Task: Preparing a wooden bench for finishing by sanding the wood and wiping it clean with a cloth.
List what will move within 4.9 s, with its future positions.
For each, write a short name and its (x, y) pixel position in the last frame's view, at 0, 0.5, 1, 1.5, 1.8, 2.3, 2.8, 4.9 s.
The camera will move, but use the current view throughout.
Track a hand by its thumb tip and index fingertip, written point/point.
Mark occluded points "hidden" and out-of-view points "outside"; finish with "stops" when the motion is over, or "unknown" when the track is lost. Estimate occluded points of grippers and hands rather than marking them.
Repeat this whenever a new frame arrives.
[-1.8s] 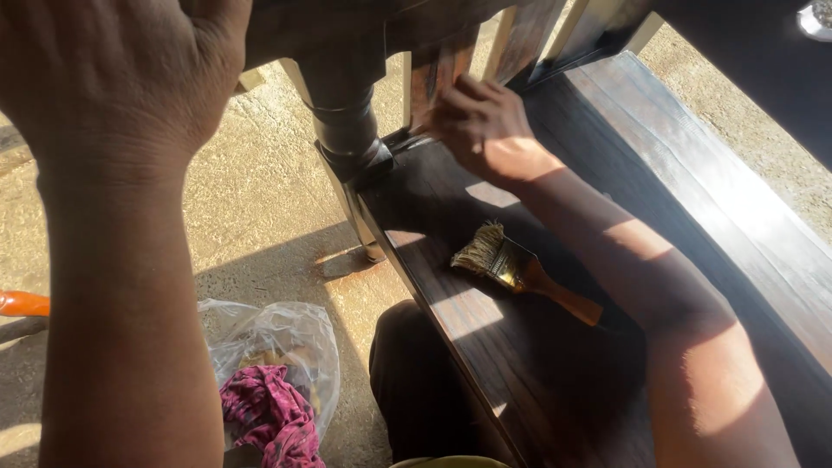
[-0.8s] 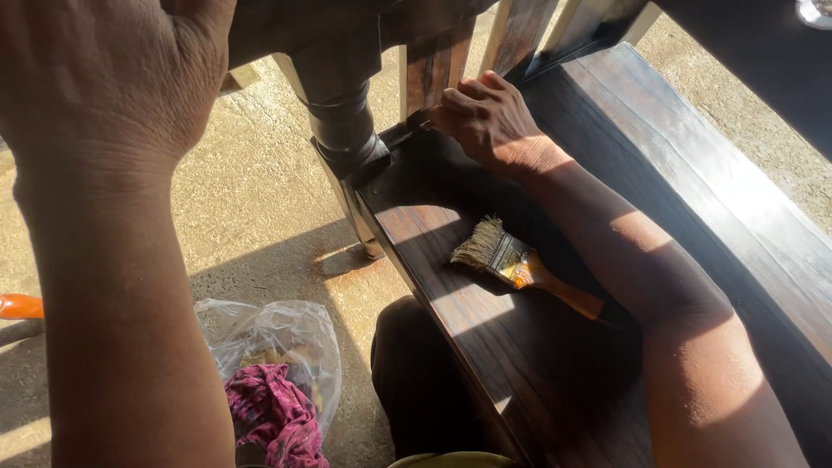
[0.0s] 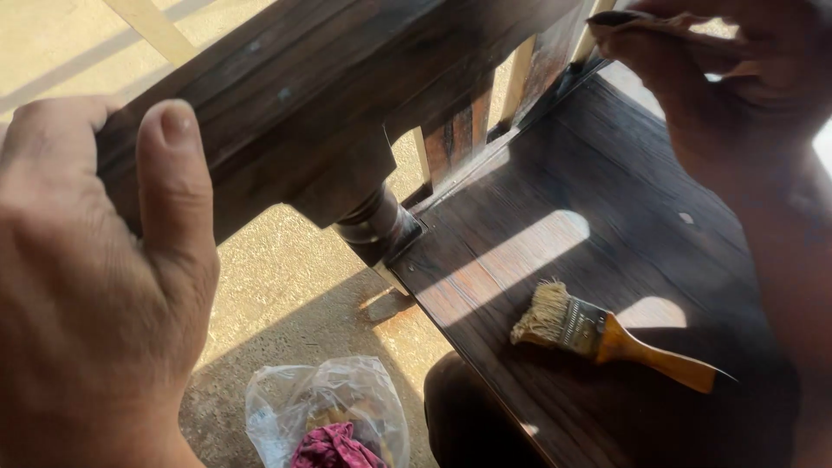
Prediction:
folded brown sandpaper: (657, 29) (473, 155) (494, 139) (483, 155) (454, 215) (462, 190) (453, 196) hidden
left hand: (157, 167)/(114, 155) (151, 158)/(151, 163) (98, 181)/(116, 180) (86, 177)/(91, 163) (136, 183)/(75, 149) (153, 186)/(93, 206) (147, 193)/(124, 206) unknown
right hand: (626, 46)/(614, 28) (486, 165)/(490, 150) (494, 143)/(495, 133) (480, 157)/(486, 147) (444, 213)/(440, 200) (461, 181)/(458, 177) (456, 190)/(457, 182) (480, 200)/(460, 191)

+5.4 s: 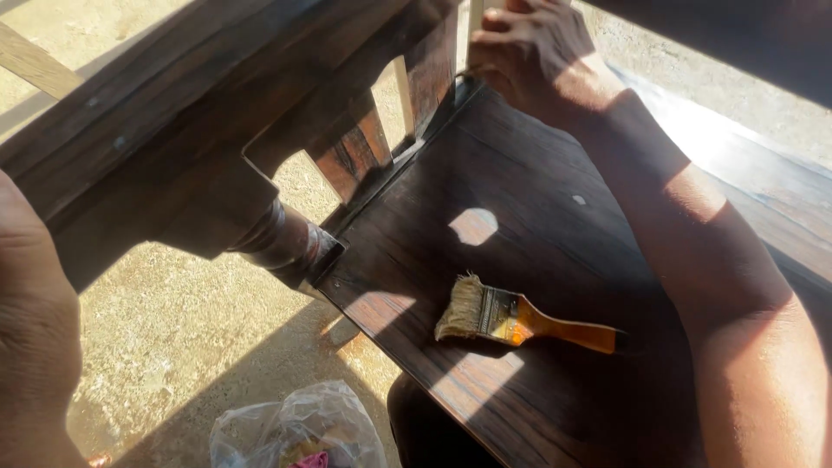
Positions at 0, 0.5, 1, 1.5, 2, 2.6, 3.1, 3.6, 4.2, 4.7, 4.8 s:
folded brown sandpaper: hidden hidden (438, 115) (424, 123) (420, 131) hidden hidden hidden hidden hidden hidden
right hand: (468, 73)/(482, 68) (459, 92)/(458, 89) (444, 109)/(444, 106) (437, 117)/(432, 112) (427, 128)/(431, 126) (433, 116)/(437, 114) (457, 105)/(458, 103) (382, 181)/(384, 177) (381, 173)/(389, 168) (377, 182)/(386, 175) (394, 164)/(408, 164)

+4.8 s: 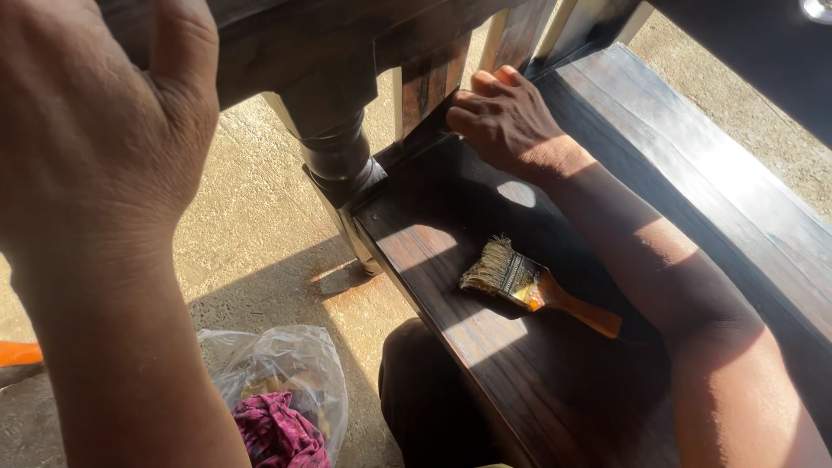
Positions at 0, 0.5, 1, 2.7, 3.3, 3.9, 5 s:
folded brown sandpaper: hidden hidden hidden (493, 166) (312, 304) (294, 363) (294, 363)
pink patterned cloth: (277, 433) (277, 433) (277, 433) (277, 433) (277, 433) (261, 443) outside
left hand: (155, 46)/(98, 64) (124, 51)/(120, 51) outside/(140, 88) (289, 146)/(267, 97) (235, 393)/(233, 372) (268, 405)/(240, 428) outside
right hand: (454, 123)/(468, 126) (432, 145)/(425, 131) (436, 137)/(432, 130) (435, 184)/(436, 143) (323, 367)/(299, 318) (322, 373)/(292, 336) outside/(247, 418)

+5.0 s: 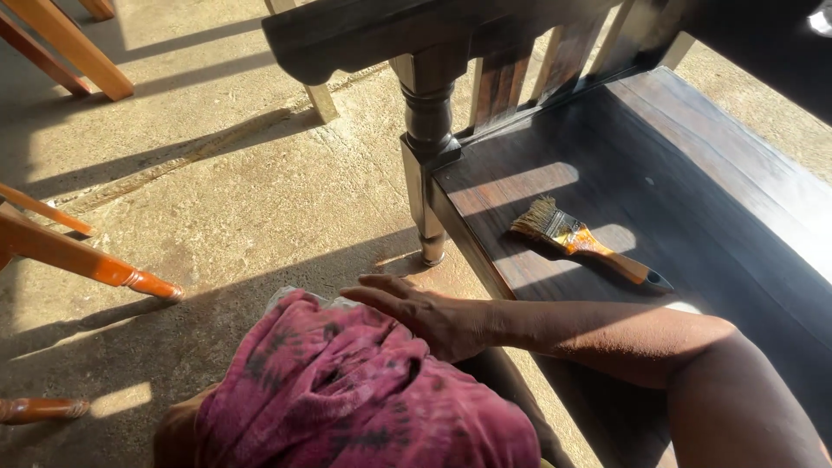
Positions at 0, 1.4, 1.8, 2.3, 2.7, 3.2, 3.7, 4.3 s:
pink patterned cloth: (358, 390) (460, 215) (518, 132) (649, 102) (540, 135) (484, 184) (500, 145) (472, 193)
orange-handled paintbrush: (581, 242) (581, 242) (581, 242) (581, 242) (528, 264) (230, 325) (308, 360) (309, 354)
left hand: (290, 391)/(304, 348) (406, 316)/(409, 272) (334, 301)/(330, 292) (579, 288)/(601, 231) (529, 271)/(521, 260) (239, 317)/(224, 324) (307, 370)/(305, 361) (309, 365)/(298, 358)
right hand: (395, 375)/(348, 298) (472, 212)/(467, 148) (479, 163)/(490, 128) (619, 115)/(657, 75) (537, 169)/(536, 121) (475, 248)/(461, 200) (469, 169)/(487, 125) (481, 172)/(475, 146)

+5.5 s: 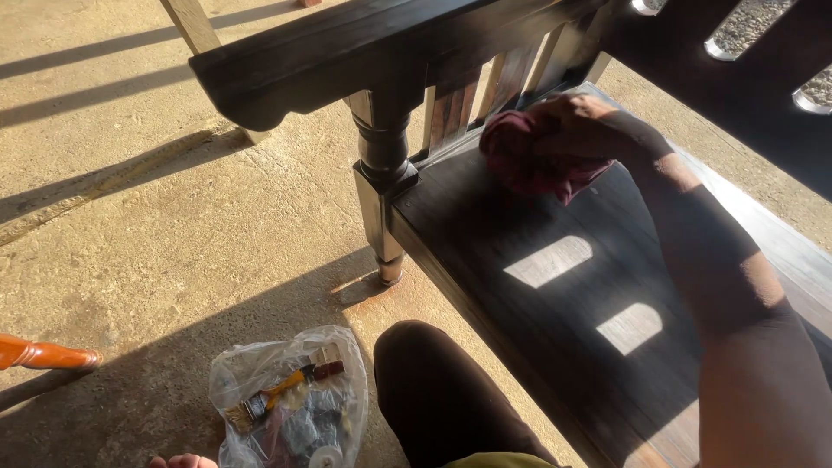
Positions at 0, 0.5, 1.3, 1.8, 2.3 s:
pink patterned cloth: (539, 153) (432, 196) (459, 167) (463, 192) (481, 250)
right hand: (521, 162)/(512, 131) (413, 230)/(413, 172) (425, 196)/(440, 153) (434, 209)/(448, 168) (455, 276)/(464, 216)

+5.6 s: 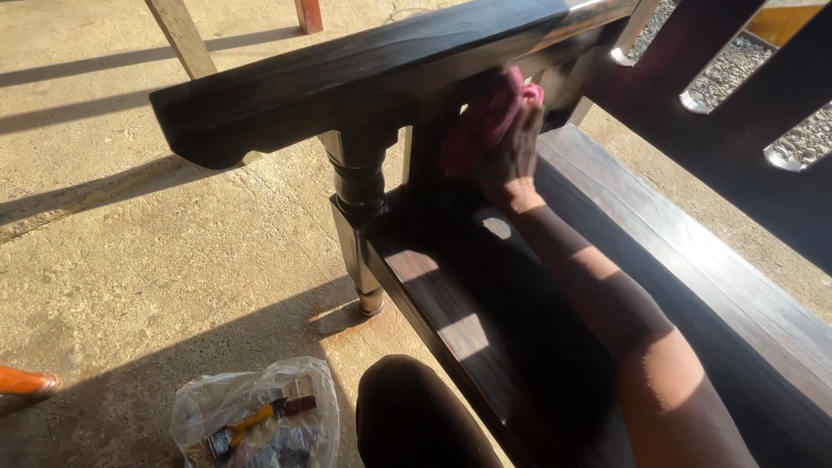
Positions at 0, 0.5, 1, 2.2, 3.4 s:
pink patterned cloth: (489, 124) (553, 157) (533, 143) (527, 193) (684, 284)
right hand: (476, 135)/(513, 105) (516, 150)/(533, 120) (500, 167)/(522, 127) (463, 203)/(495, 179) (635, 273)/(693, 262)

